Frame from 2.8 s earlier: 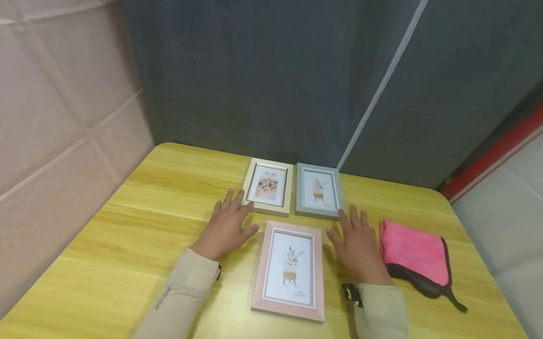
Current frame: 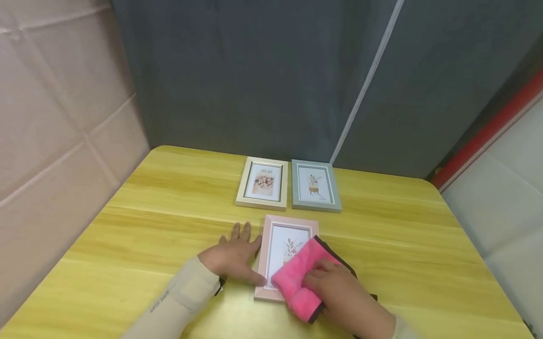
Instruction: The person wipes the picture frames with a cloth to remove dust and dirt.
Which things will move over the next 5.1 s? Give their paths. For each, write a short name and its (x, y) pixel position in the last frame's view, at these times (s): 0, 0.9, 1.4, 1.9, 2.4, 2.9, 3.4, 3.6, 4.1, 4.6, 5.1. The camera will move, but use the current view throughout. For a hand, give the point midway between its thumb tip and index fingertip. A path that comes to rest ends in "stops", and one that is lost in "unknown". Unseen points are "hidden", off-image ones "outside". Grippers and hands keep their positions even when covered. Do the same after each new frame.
pink cloth with dark trim: (309, 276) (305, 233) (304, 271) (303, 235) (303, 238) (303, 269) (302, 234) (303, 238) (306, 274) (302, 237) (300, 233)
right hand: (311, 296) (307, 253) (308, 294) (303, 254) (306, 258) (304, 292) (300, 249) (306, 255) (307, 296) (303, 257) (300, 248)

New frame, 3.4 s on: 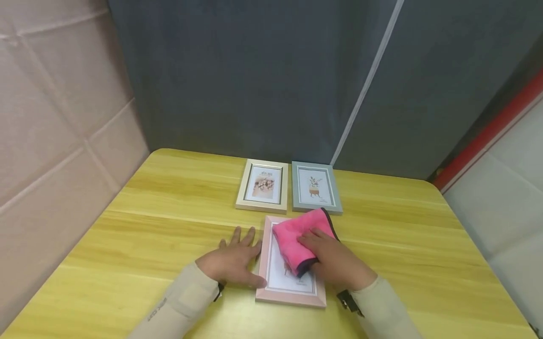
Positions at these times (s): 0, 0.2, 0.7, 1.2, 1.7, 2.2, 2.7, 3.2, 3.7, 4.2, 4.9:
pink cloth with dark trim: (303, 237) (304, 241) (307, 278) (303, 240) (301, 237) (320, 225) (305, 227) (293, 229) (317, 228) (297, 227) (316, 226)
right hand: (301, 252) (306, 259) (308, 301) (304, 261) (301, 252) (317, 238) (304, 244) (290, 247) (314, 245) (294, 245) (313, 243)

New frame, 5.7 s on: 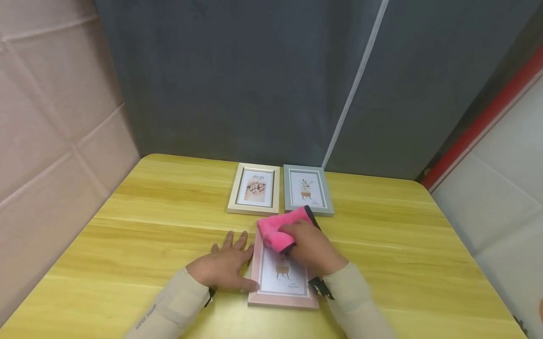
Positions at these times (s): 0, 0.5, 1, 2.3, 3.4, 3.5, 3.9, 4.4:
pink cloth with dark trim: (284, 228) (270, 268) (274, 255) (270, 267) (271, 268) (270, 267) (277, 246) (277, 241)
right hand: (278, 247) (273, 295) (272, 284) (271, 292) (275, 292) (273, 292) (268, 270) (269, 264)

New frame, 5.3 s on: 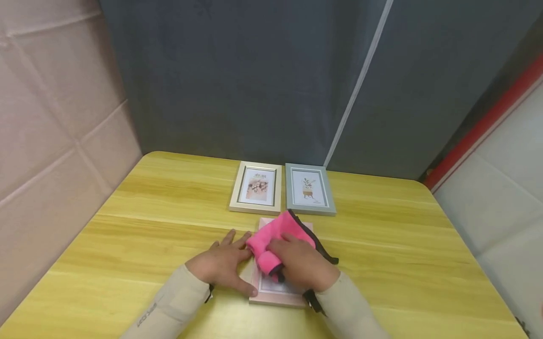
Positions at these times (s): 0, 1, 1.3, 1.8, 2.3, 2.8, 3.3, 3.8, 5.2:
pink cloth with dark trim: (280, 242) (271, 271) (273, 274) (298, 273) (277, 273) (301, 271) (274, 274) (299, 270) (383, 234)
left hand: (257, 275) (250, 244) (257, 249) stops
right hand: (274, 268) (274, 297) (269, 298) (304, 302) (272, 297) (305, 303) (272, 299) (301, 303) (372, 241)

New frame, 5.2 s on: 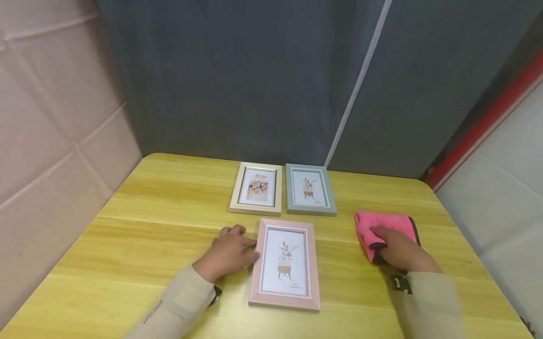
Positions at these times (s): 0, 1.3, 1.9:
pink picture frame: (285, 263) (182, 208) (194, 190)
left hand: (257, 252) (155, 203) (186, 173)

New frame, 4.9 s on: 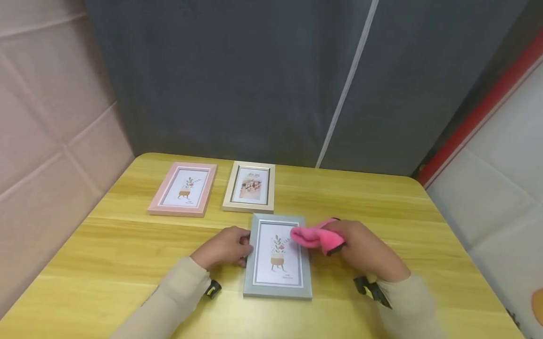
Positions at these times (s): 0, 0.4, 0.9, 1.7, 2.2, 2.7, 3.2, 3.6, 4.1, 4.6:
pink cloth with dark trim: (318, 236) (295, 265) (297, 243) (296, 250) (298, 269) (296, 231) (295, 249) (294, 271) (294, 233) (295, 257)
right hand: (320, 248) (301, 293) (292, 264) (299, 275) (297, 294) (292, 252) (302, 272) (294, 299) (289, 255) (293, 283)

